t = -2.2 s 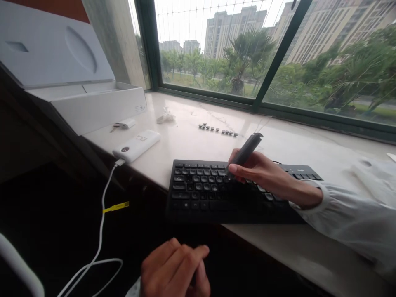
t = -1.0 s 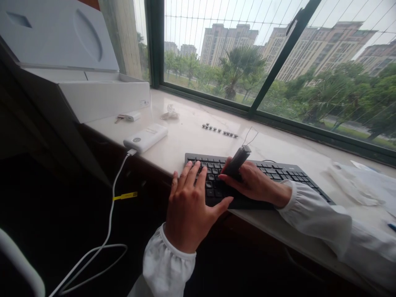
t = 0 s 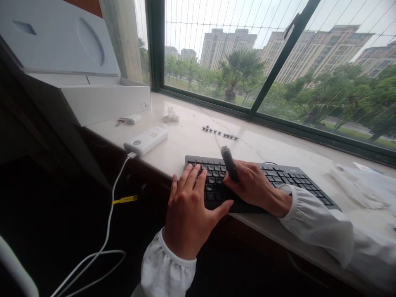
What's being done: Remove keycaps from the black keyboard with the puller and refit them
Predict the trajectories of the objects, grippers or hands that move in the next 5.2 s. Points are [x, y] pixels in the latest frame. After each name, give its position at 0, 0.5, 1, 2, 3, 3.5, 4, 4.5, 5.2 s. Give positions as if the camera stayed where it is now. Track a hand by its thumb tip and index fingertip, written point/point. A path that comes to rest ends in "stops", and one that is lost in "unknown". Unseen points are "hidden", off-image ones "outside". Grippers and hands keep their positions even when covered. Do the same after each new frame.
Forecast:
dark keycap puller with wire loop: [230, 163] [241, 161] [240, 167] [240, 173] [241, 177] [253, 160] [261, 151] [241, 120] [214, 113]
right hand: [224, 177]/[229, 179] [222, 177]/[227, 177] [221, 184]/[227, 178] [223, 181]/[228, 178] [222, 185]/[228, 182] [229, 169]/[235, 173] [242, 152]/[236, 158] [231, 127]/[230, 129] [207, 123]/[210, 123]

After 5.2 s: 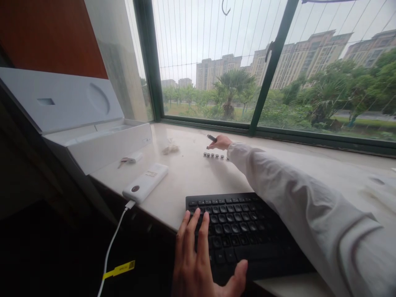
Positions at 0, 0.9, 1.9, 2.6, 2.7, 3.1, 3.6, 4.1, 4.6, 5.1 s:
dark keycap puller with wire loop: [213, 139] [213, 194] [217, 197] [225, 202] [226, 202] [239, 188] [240, 180] [243, 175] [244, 175] [247, 223]
black keycap: [208, 148] hidden hidden [214, 239] [214, 241] [186, 224] [179, 200] stops
left hand: [234, 253]/[209, 215] [240, 259]/[198, 216] [218, 236]/[214, 220] [220, 242]/[209, 234] [221, 242]/[208, 235] [194, 223]/[180, 219] [181, 202]/[176, 198] [182, 203]/[177, 199] [178, 203]/[173, 198] [237, 241]/[240, 207]
right hand: [208, 150]/[211, 148] [209, 220]/[211, 216] [217, 225]/[215, 222] [220, 235]/[217, 233] [220, 235]/[218, 234] [231, 212]/[227, 210] [233, 198]/[230, 199] [230, 186]/[228, 197] [231, 184]/[233, 194] [252, 251]/[236, 225]

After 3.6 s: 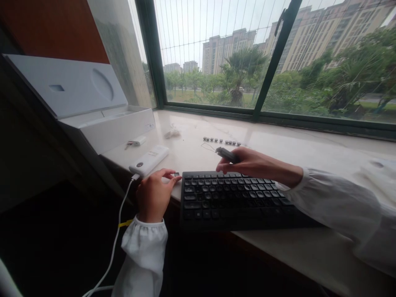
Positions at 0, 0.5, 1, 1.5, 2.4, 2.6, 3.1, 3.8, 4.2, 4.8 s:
dark keycap puller with wire loop: [228, 156] [229, 150] [231, 150] [225, 185] [173, 165] [177, 182] [193, 168] [218, 159] [207, 159] [210, 163]
left hand: [178, 176]/[174, 173] [179, 177]/[175, 174] [175, 176]/[170, 172] [217, 198]/[220, 172] [196, 172]/[194, 169] [202, 179]/[198, 178] [219, 173]/[207, 182] [193, 176]/[194, 178] [193, 179]/[195, 180] [193, 180]/[195, 182]
right hand: [219, 170]/[220, 173] [216, 158]/[217, 170] [218, 157]/[222, 168] [225, 201]/[217, 187] [215, 180]/[213, 180] [215, 184]/[212, 184] [208, 195]/[210, 185] [203, 181]/[210, 182] [194, 180]/[204, 183] [197, 185]/[203, 183]

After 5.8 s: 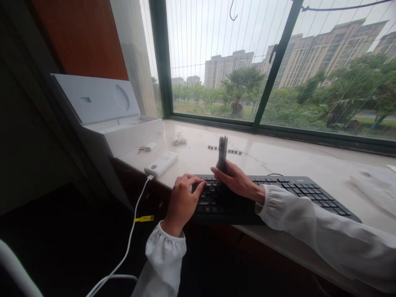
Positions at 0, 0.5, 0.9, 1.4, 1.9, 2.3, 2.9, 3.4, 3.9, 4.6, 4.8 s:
dark keycap puller with wire loop: [222, 157] [216, 160] [218, 161] [217, 160] [233, 155] [235, 159] [228, 160] [219, 161] [217, 161] [214, 170] [212, 173]
left hand: [203, 181]/[205, 183] [213, 193]/[216, 187] [207, 194]/[213, 189] [207, 190]/[213, 185] [220, 184]/[221, 181] [215, 183]/[218, 181] [213, 195]/[217, 180] [209, 195]/[211, 180] [207, 195]/[210, 180] [211, 194]/[211, 184] [211, 195]/[211, 185]
right hand: [212, 170]/[218, 176] [211, 172]/[215, 174] [211, 174]/[216, 176] [214, 173]/[219, 181] [229, 159]/[216, 169] [224, 165]/[220, 173] [217, 167]/[219, 176] [211, 173]/[215, 176] [209, 171]/[211, 174] [208, 179]/[209, 179] [207, 181]/[209, 179]

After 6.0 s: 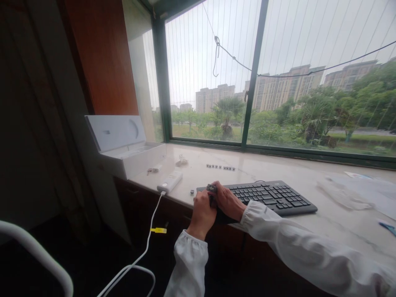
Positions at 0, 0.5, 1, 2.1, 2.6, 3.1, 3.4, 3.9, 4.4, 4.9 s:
dark keycap puller with wire loop: [212, 190] [212, 188] [212, 188] [211, 193] [211, 194] [211, 182] [212, 183] [210, 187] [210, 189] [219, 179]
right hand: [212, 192]/[211, 192] [211, 193]/[211, 192] [210, 193]/[212, 192] [213, 194]/[212, 194] [213, 194]/[212, 194] [208, 188]/[208, 187] [209, 188]/[210, 187] [210, 191]/[212, 192] [211, 192]/[213, 194] [214, 185]/[214, 183]

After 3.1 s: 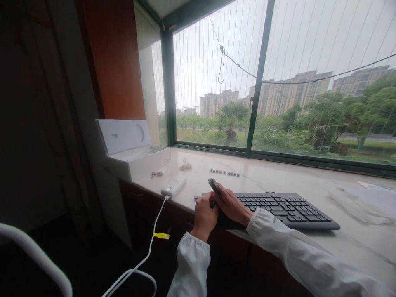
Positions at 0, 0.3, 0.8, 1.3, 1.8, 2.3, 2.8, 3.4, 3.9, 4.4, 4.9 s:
dark keycap puller with wire loop: [215, 188] [216, 189] [215, 193] [214, 195] [223, 185] [237, 172] [222, 178] [221, 184] [219, 184] [222, 180] [219, 184]
left hand: [216, 202]/[217, 199] [214, 203]/[217, 199] [214, 204]/[218, 202] [215, 204]/[219, 204] [218, 203]/[220, 198] [211, 194]/[212, 194] [216, 198]/[212, 196] [212, 197]/[208, 191] [213, 197]/[211, 188] [213, 202]/[218, 196] [214, 202]/[218, 197]
right hand: [213, 193]/[212, 193] [213, 194]/[214, 193] [214, 197]/[217, 199] [216, 198]/[217, 200] [219, 191]/[219, 189] [229, 176]/[226, 187] [219, 187]/[220, 192] [215, 192]/[216, 200] [215, 193]/[211, 198] [218, 187]/[219, 193] [217, 192]/[217, 196]

